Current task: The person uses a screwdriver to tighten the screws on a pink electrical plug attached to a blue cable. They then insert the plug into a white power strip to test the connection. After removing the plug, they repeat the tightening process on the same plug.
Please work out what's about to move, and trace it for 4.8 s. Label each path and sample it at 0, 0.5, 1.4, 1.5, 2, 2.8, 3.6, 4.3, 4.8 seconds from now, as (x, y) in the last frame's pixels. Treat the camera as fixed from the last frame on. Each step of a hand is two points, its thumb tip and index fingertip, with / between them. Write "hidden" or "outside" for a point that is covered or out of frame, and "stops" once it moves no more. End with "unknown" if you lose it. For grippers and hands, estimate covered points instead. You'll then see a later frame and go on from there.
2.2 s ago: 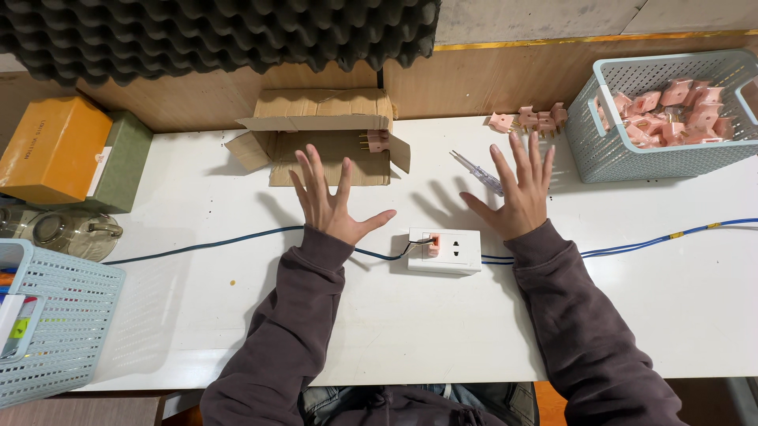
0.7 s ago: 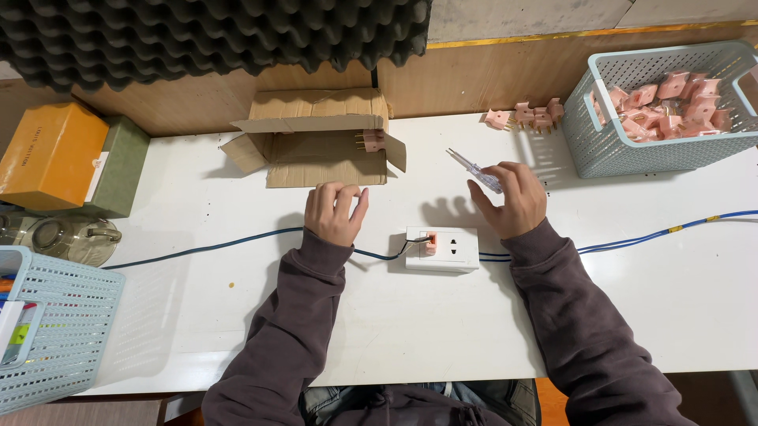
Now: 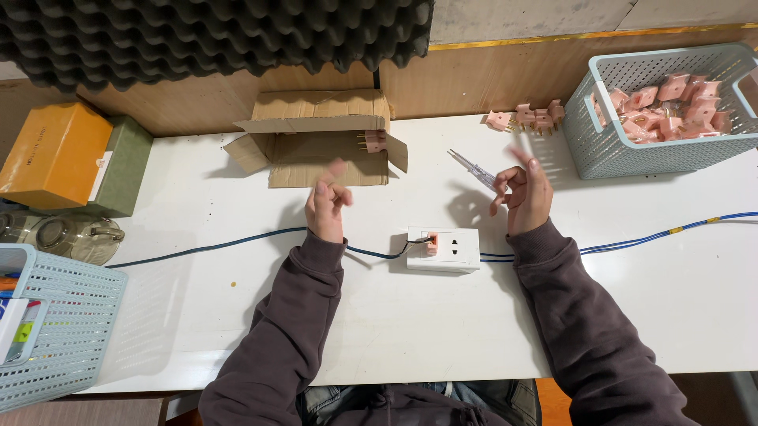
left hand: (319, 184)/(348, 199) (358, 196)/(299, 154) (365, 198)/(375, 194) (360, 197)/(336, 159) (395, 218)/(380, 199) (395, 217)/(377, 185) (390, 214)/(378, 201) (387, 211)/(380, 193) (392, 222)/(387, 192)
right hand: (534, 160)/(510, 146) (537, 167)/(547, 133) (537, 173)/(501, 161) (536, 172)/(536, 135) (504, 189)/(503, 176) (475, 195)/(486, 174) (476, 200)/(485, 190) (466, 202)/(471, 176) (454, 218)/(449, 184)

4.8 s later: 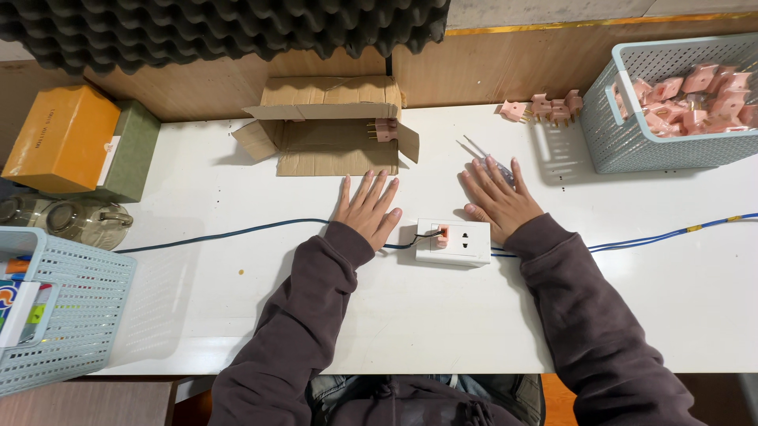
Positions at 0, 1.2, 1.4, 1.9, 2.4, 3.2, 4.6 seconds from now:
pink plug with blue cable: (443, 235) (439, 233) (437, 232) (440, 229) (449, 221) (476, 225) (471, 234)
left hand: (401, 213)/(396, 182) (437, 263)/(436, 218) (436, 261)/(434, 217) (439, 263)/(437, 219) (435, 262)/(433, 219) stops
right hand: (464, 210)/(460, 175) (433, 245)/(438, 225) (430, 241)/(433, 223) (432, 237)/(435, 221) (442, 231)/(441, 215) (467, 235)/(466, 217) (459, 246)/(460, 228)

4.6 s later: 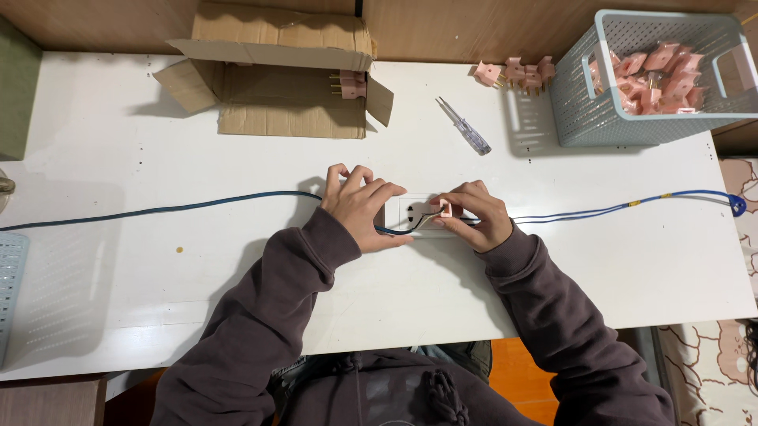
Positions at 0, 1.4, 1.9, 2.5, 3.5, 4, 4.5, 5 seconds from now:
left hand: (409, 237)/(401, 195) (376, 219)/(383, 157) (264, 140)/(318, 127) (277, 139)/(330, 135) (308, 144)/(308, 170) (314, 144)/(308, 193) (312, 146)/(320, 192) (342, 161)/(343, 175)
right hand: (433, 222)/(435, 202) (482, 200)/(459, 176) (541, 152)/(502, 142) (555, 143)/(512, 136) (538, 141)/(539, 179) (534, 142)/(546, 182) (499, 139)/(511, 141) (463, 143)/(474, 129)

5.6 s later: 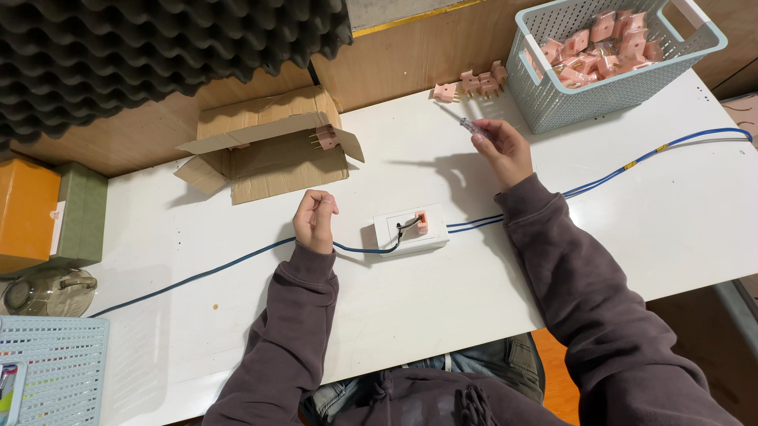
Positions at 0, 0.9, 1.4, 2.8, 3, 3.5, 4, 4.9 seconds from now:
clear-handled tester screwdriver: (465, 123) (475, 138) (465, 145) (473, 141) (470, 144) (465, 140) (464, 143) (470, 137)
right hand: (472, 134)/(475, 120) (462, 143)/(470, 128) (453, 158)/(457, 145) (467, 144)/(477, 132) (463, 147)/(473, 136) (460, 150)/(470, 139) (459, 152)/(469, 143) (463, 145)/(476, 121)

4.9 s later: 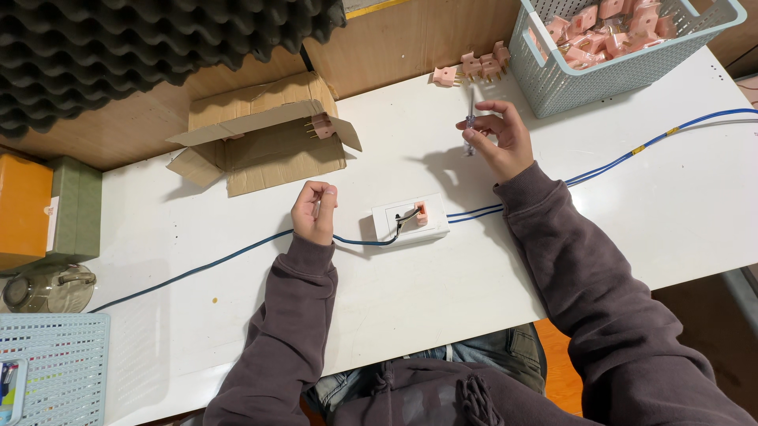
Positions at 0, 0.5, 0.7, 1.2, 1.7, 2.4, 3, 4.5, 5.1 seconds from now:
clear-handled tester screwdriver: (470, 123) (458, 140) (452, 139) (456, 122) (468, 121) (463, 132) (468, 124) (458, 124) (468, 131)
right hand: (463, 132)/(477, 106) (448, 151)/(451, 133) (442, 158)/(443, 134) (460, 137)/(468, 126) (468, 126)/(478, 114) (455, 142)/(465, 123) (463, 129)/(468, 117) (462, 137)/(470, 124) (461, 135)/(469, 122)

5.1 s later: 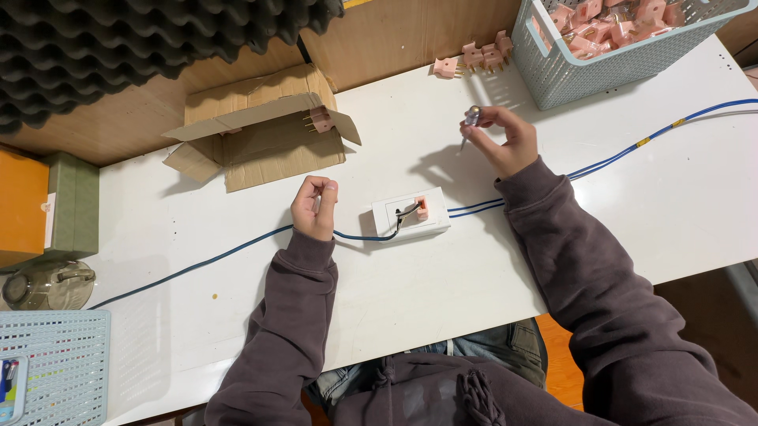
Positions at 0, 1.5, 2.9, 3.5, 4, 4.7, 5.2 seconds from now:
clear-handled tester screwdriver: (469, 123) (454, 133) (464, 121) (457, 128) (457, 131) (455, 116) (473, 122)
right hand: (462, 128)/(471, 115) (446, 146)/(449, 130) (453, 130)/(460, 113) (465, 131)/(449, 118) (449, 136)/(452, 123) (455, 133)/(464, 121) (467, 123)/(475, 114)

